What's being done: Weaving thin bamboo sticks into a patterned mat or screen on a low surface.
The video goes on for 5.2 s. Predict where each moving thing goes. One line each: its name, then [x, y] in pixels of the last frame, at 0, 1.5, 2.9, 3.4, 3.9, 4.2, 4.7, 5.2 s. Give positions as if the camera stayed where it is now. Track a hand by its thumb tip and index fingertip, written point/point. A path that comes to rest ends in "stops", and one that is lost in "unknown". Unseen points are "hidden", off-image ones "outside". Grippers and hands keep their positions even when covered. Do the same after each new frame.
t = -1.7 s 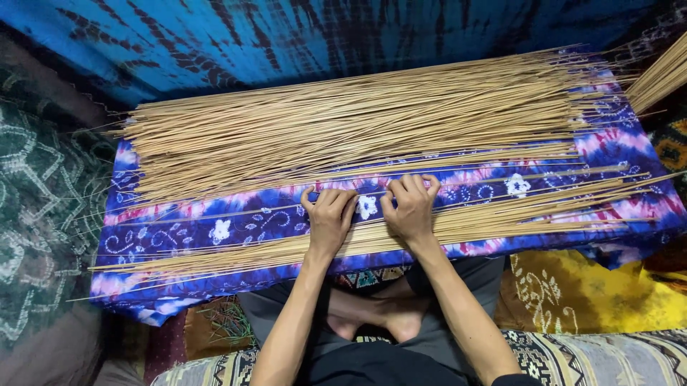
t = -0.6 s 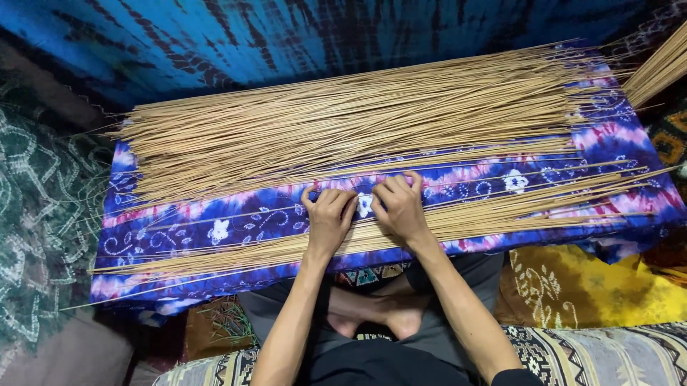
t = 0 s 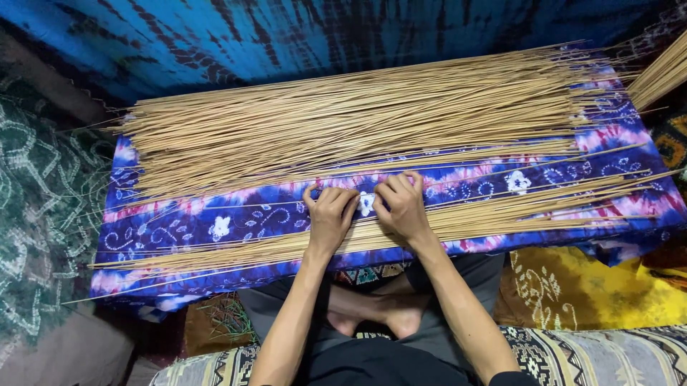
thin bamboo stick: [416, 186] [452, 182] [476, 178] [494, 173] [502, 183] [503, 193] [490, 193] [477, 179]
left hand: [358, 197]/[359, 196] [357, 198]/[358, 197] [357, 197]/[358, 196] [352, 195]/[353, 193] [355, 196]/[356, 194] [339, 188]/[340, 186] [327, 186]/[326, 200] [344, 192]/[346, 188]

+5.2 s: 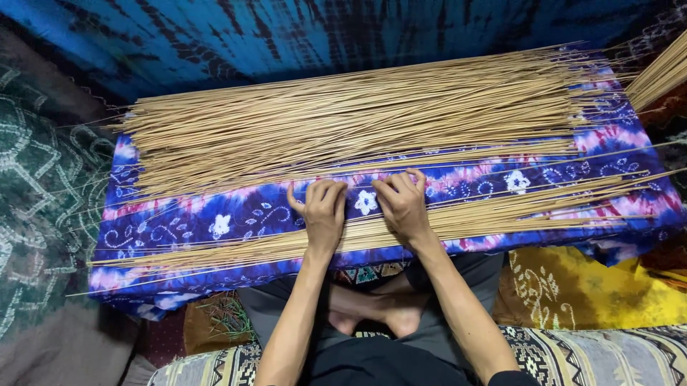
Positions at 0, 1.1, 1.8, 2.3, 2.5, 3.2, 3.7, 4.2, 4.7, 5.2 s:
thin bamboo stick: [478, 178] [462, 177] [436, 180] [416, 183] [400, 182] [370, 190] [354, 188] [340, 191] [328, 196] [310, 193]
left hand: [345, 190]/[347, 187] [357, 196]/[360, 192] [350, 192]/[354, 189] [350, 194]/[354, 188] [347, 192]/[349, 187] [355, 194]/[359, 190] [350, 190]/[353, 188] [353, 193]/[356, 190] [354, 197]/[359, 191] [349, 193]/[353, 187]

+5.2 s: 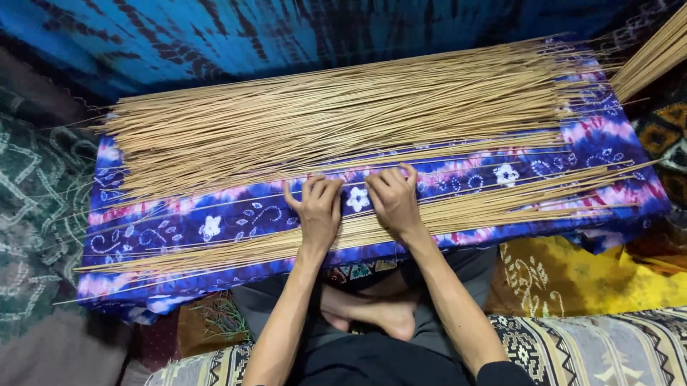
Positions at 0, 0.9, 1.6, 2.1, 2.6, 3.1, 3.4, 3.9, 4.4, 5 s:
thin bamboo stick: [301, 192] [286, 199] [264, 201] [251, 206] [229, 213] [210, 229] [187, 231] [190, 237] [195, 244] hidden
left hand: [340, 190]/[344, 184] [344, 191]/[347, 188] [342, 194]/[347, 188] [348, 195]/[352, 191] [353, 197]/[355, 196] [352, 194]/[354, 195] [367, 193]/[368, 191] [358, 208]/[358, 209] [350, 219]/[352, 219] [316, 233]/[318, 233]
right hand: [365, 184]/[366, 183] [365, 187]/[367, 186] [374, 187]/[375, 185] [371, 189]/[374, 188] [368, 195]/[368, 192] [452, 174]/[457, 175] [377, 197]/[372, 176] [380, 208]/[378, 206] [382, 216]/[376, 216] [410, 219]/[407, 220]

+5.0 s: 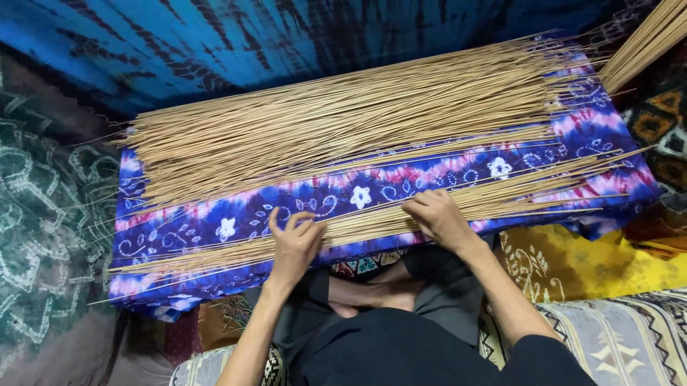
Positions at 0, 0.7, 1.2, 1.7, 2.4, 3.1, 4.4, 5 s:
thin bamboo stick: hidden hidden hidden hidden [362, 166] [347, 171] [338, 189] [329, 194]
left hand: [323, 229]/[325, 229] [221, 254]/[222, 252] [183, 250]/[179, 253] [340, 184]/[341, 178] [341, 183]/[348, 177] [292, 188]/[296, 186] [358, 188]/[359, 187] [367, 189]/[368, 187]
right hand: [410, 213]/[407, 214] [458, 201]/[455, 201] [440, 190]/[438, 181] [412, 172]/[409, 168] [425, 167]/[424, 166] [396, 171]/[396, 170] [379, 188]/[376, 186] [375, 191]/[371, 187]

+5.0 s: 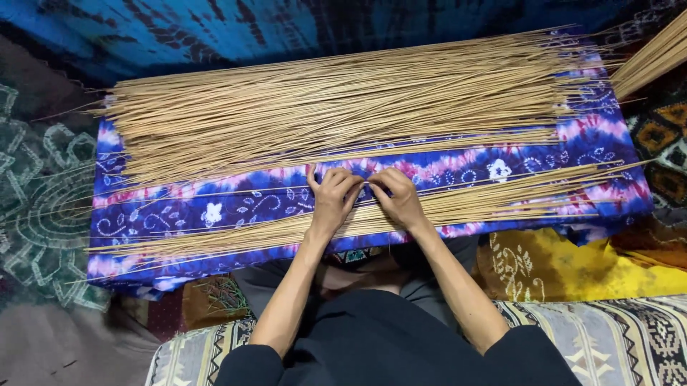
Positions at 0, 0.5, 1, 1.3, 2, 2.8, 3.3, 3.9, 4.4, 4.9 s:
thin bamboo stick: [322, 186] [316, 184] [317, 185] [317, 182] [325, 183] [329, 178] [328, 178] [334, 178] [339, 175] [339, 174]
left hand: [362, 184]/[363, 182] [360, 181]/[361, 179] [363, 183]/[363, 183] [357, 178]/[358, 178] [361, 180]/[361, 180] [355, 179]/[358, 177] [353, 178]/[356, 176] [352, 178]/[355, 176] [349, 177]/[352, 175] [348, 176]/[349, 172]
right hand: [369, 185]/[366, 182] [375, 179]/[373, 177] [370, 182]/[367, 182] [375, 180]/[371, 181] [375, 180]/[373, 177] [391, 173]/[388, 175] [389, 166]/[382, 174] [383, 167]/[383, 173] [387, 166]/[384, 161] [427, 162]/[422, 163]

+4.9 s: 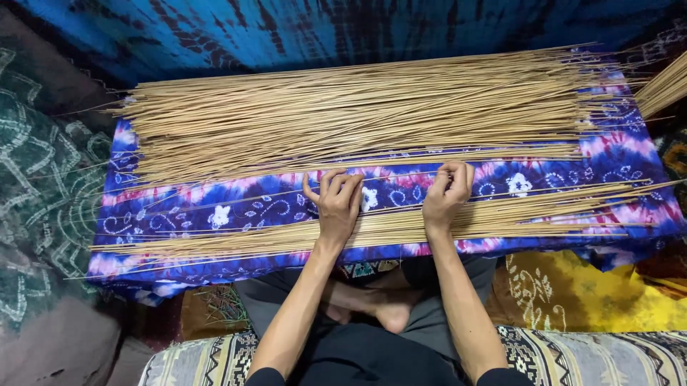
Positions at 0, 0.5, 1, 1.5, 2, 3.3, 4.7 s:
right hand: [443, 173]/[439, 174] [389, 181]/[384, 180] [432, 176]/[427, 177] [396, 179]/[390, 175] [393, 180]/[389, 178] [398, 179]/[396, 175] [407, 180]/[406, 180]

